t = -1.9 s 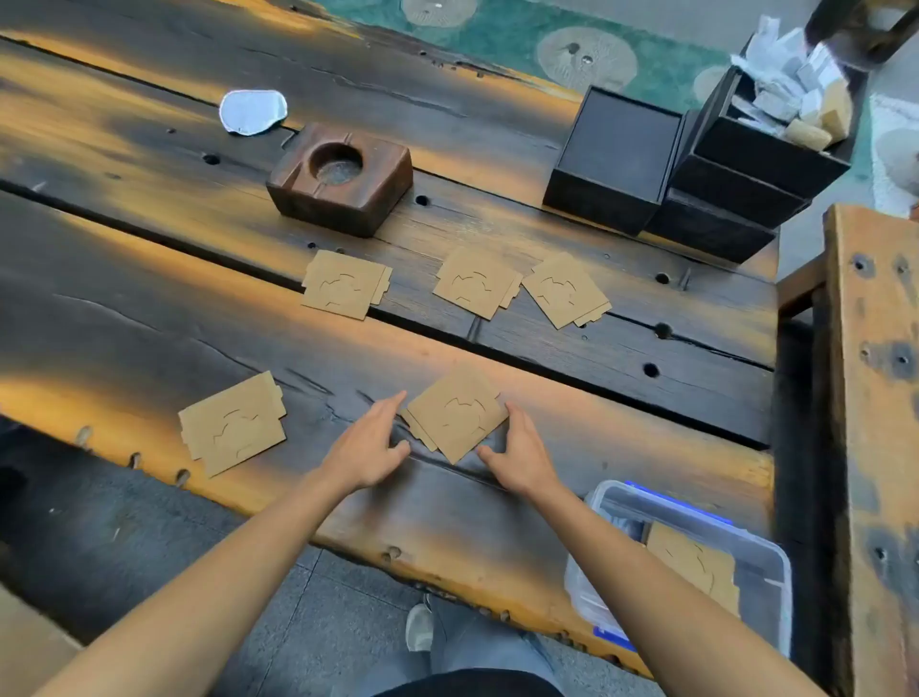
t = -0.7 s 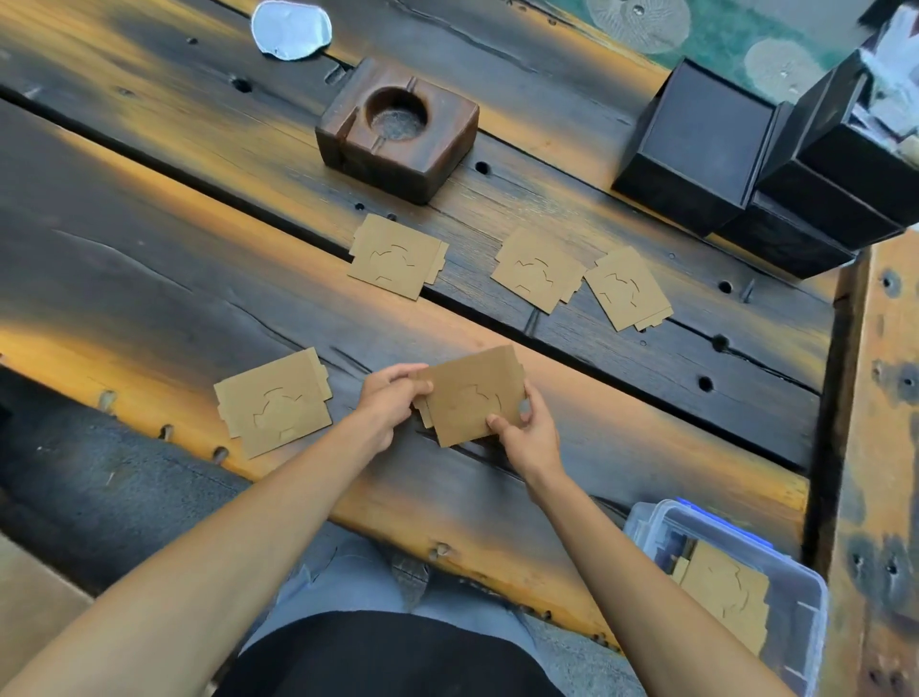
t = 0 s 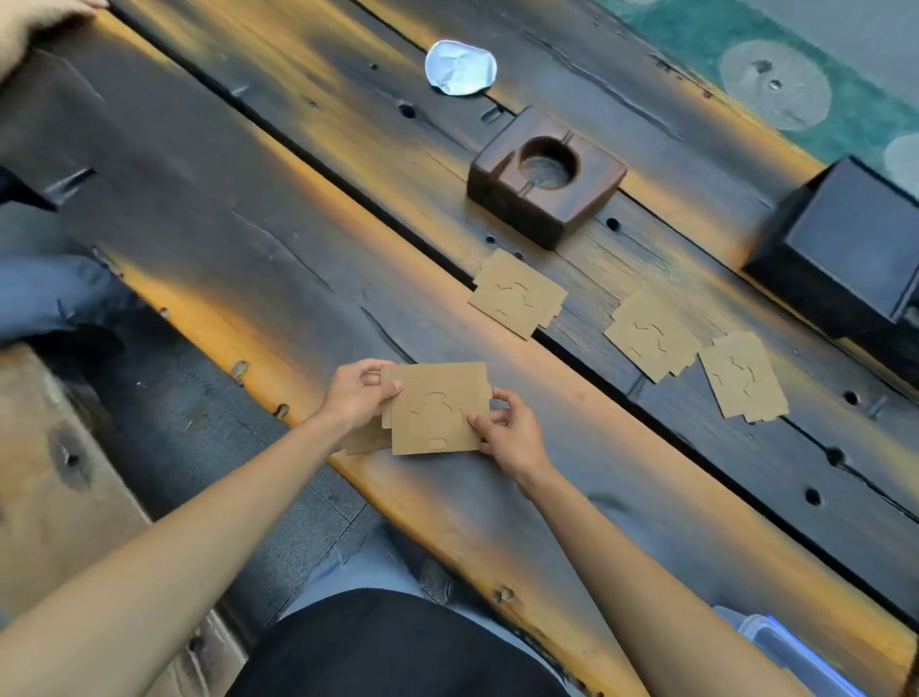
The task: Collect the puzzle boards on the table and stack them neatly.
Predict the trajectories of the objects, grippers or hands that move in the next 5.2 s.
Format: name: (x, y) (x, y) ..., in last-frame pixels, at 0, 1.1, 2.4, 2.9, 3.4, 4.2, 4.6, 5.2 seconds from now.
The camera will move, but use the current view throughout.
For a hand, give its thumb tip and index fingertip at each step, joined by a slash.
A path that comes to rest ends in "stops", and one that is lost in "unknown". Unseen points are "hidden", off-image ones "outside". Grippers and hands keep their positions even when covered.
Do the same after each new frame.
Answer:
brown cardboard puzzle board: (437, 407) (408, 404) (501, 336) (521, 296) (517, 294) (552, 326) (603, 354) (660, 339)
left hand: (399, 387)/(394, 372) (368, 391)/(364, 364) (478, 306)/(476, 286) (501, 268)/(494, 254) (499, 269)/(492, 253) (531, 304)/(524, 278) (585, 325)/(576, 297) (646, 309)/(634, 298)
right hand: (470, 413)/(483, 396) (452, 397)/(465, 393) (540, 348)/(551, 334) (553, 310)/(566, 312) (551, 308)/(567, 304) (595, 335)/(601, 333) (646, 368)/(650, 371) (693, 358)/(699, 363)

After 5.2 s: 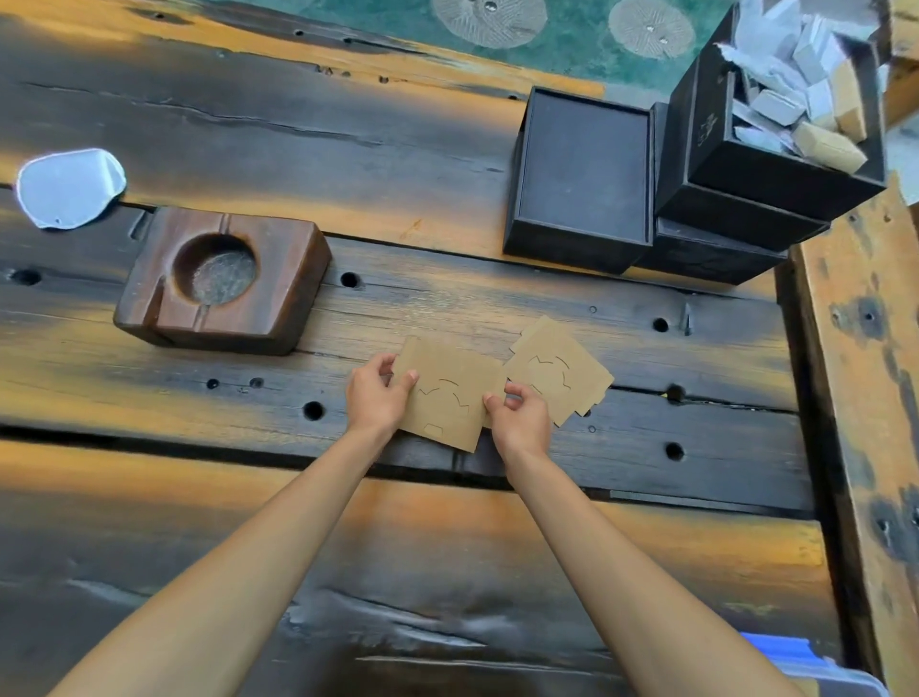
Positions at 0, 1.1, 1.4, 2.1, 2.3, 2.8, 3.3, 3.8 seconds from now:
brown cardboard puzzle board: (448, 392) (459, 424) (471, 441) (558, 388) (566, 376) (560, 381) (530, 448) (475, 576)
left hand: (414, 371)/(401, 360) (424, 410)/(420, 384) (441, 421)/(431, 391) (528, 372)/(519, 353) (543, 348)/(533, 329) (534, 363)/(532, 345) (498, 436)/(484, 394) (435, 555)/(436, 551)
right hand: (492, 392)/(505, 387) (503, 412)/(516, 407) (513, 437)/(527, 432) (591, 413)/(596, 413) (600, 397)/(607, 397) (601, 396)/(611, 393) (577, 444)/(587, 432) (533, 560)/(516, 563)

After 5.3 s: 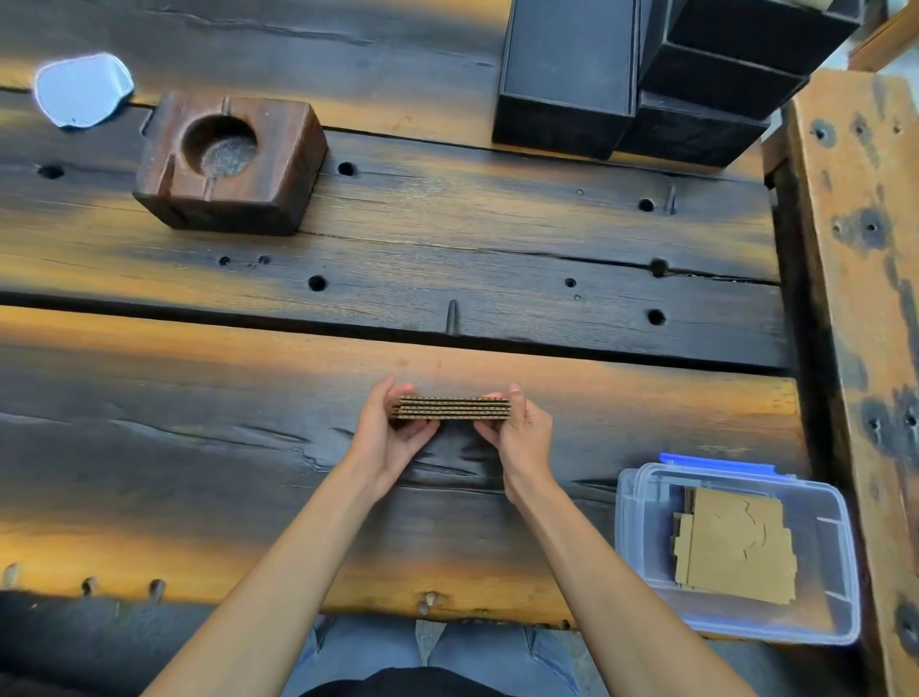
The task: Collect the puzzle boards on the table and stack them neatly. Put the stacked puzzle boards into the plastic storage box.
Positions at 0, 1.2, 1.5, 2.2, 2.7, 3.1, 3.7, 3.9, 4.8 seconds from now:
brown cardboard puzzle board: (451, 408) (503, 425) (543, 427) (749, 493) (748, 556) (746, 563) (750, 570) (748, 571) (757, 578)
left hand: (400, 380)/(415, 393) (487, 431)/(487, 400) (525, 428)/(513, 399) (717, 489)/(723, 450) (740, 540)/(745, 496) (728, 542)/(734, 501) (748, 545)/(743, 508) (756, 544)/(742, 510) (798, 588)/(764, 521)
right hand: (510, 388)/(483, 402) (522, 389)/(513, 378) (562, 405)/(563, 393) (809, 515)/(820, 487) (801, 595)/(815, 576) (808, 601)/(819, 582) (808, 609)/(816, 583) (802, 609)/(808, 585) (836, 622)/(875, 607)

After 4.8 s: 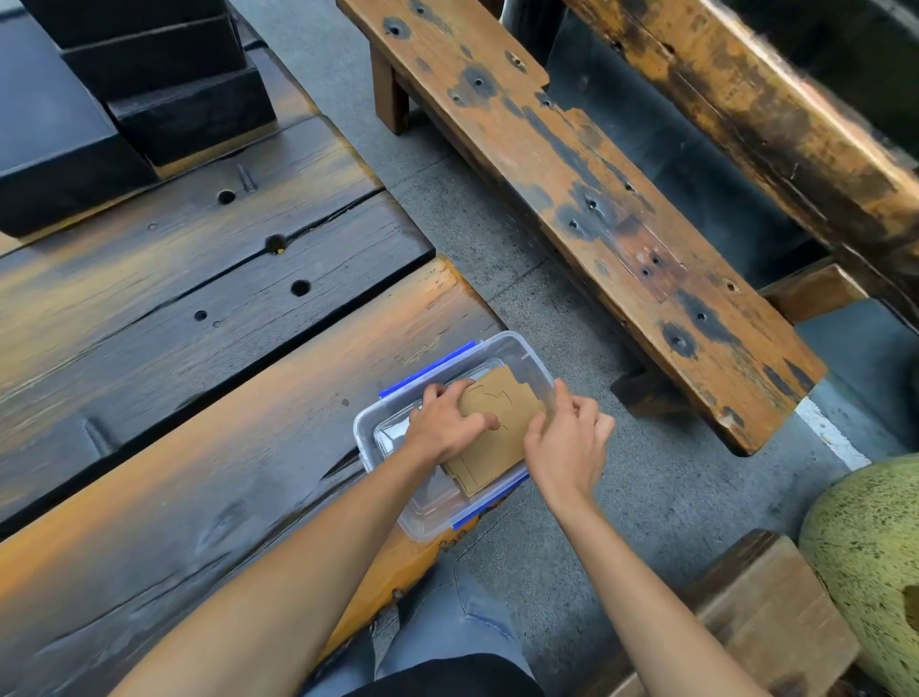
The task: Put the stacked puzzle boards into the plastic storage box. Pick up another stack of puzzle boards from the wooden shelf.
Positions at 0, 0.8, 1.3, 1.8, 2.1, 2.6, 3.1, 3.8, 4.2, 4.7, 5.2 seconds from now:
left hand: (499, 420)/(474, 382) (473, 465)/(477, 396) (594, 603)/(623, 525) outside outside outside unknown
right hand: (540, 418)/(560, 384) (538, 465)/(576, 425) (652, 663)/(709, 637) outside outside outside unknown

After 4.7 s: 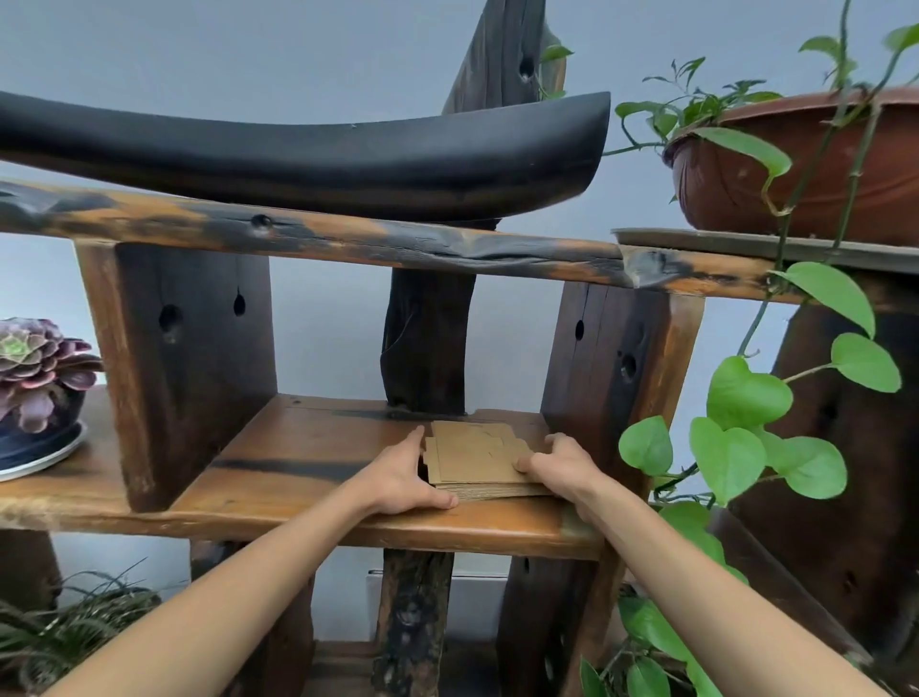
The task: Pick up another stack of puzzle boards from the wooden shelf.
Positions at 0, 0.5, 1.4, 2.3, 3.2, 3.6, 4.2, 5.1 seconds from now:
stack of brown cardboard puzzle boards: (481, 458) (463, 450) (444, 448) (438, 450) (436, 451) (422, 463) (356, 506) outside
left hand: (463, 501)/(424, 426) (436, 501)/(417, 400) (388, 399)/(410, 411) (369, 413)/(390, 417) (422, 438)/(393, 429) (402, 447)/(373, 438) (323, 495)/(298, 483) outside
right hand: (517, 463)/(544, 445) (493, 482)/(518, 449) (477, 436)/(481, 419) (495, 428)/(467, 429) (464, 429)/(463, 432) (455, 434)/(452, 438) (383, 475)/(385, 481) (266, 649)/(254, 668)

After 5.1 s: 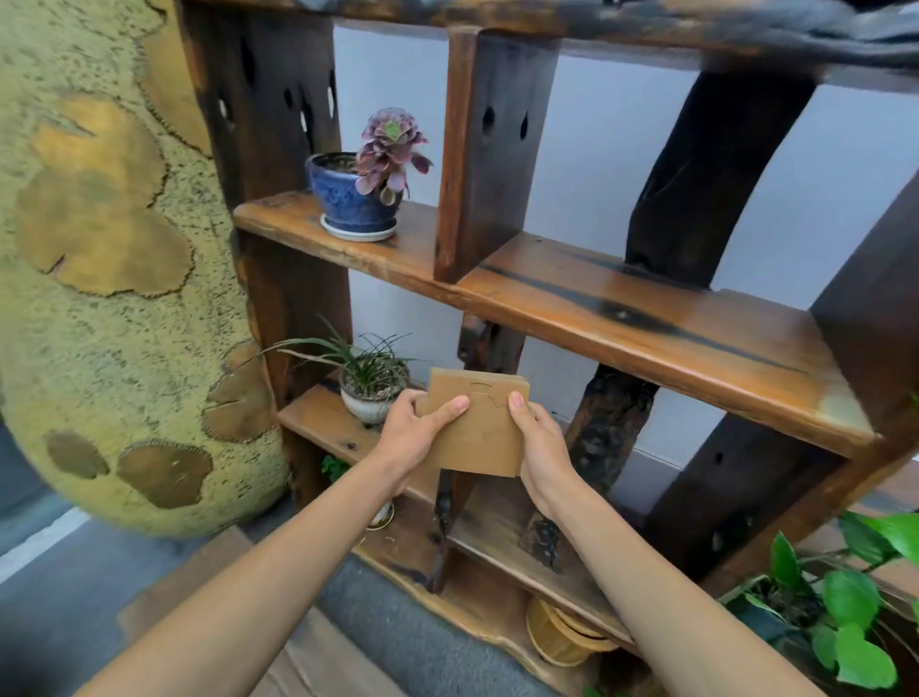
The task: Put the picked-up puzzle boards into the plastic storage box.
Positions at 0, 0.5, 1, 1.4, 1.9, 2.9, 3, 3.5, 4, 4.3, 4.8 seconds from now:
stack of brown cardboard puzzle boards: (475, 423) (391, 485) (232, 575) outside outside hidden hidden hidden hidden hidden hidden
left hand: (467, 399)/(440, 400) (377, 465)/(352, 473) (202, 557)/(184, 575) outside outside unknown
right hand: (512, 395)/(498, 407) (421, 450)/(414, 466) (266, 524)/(263, 541) (67, 623)/(74, 645) outside unknown

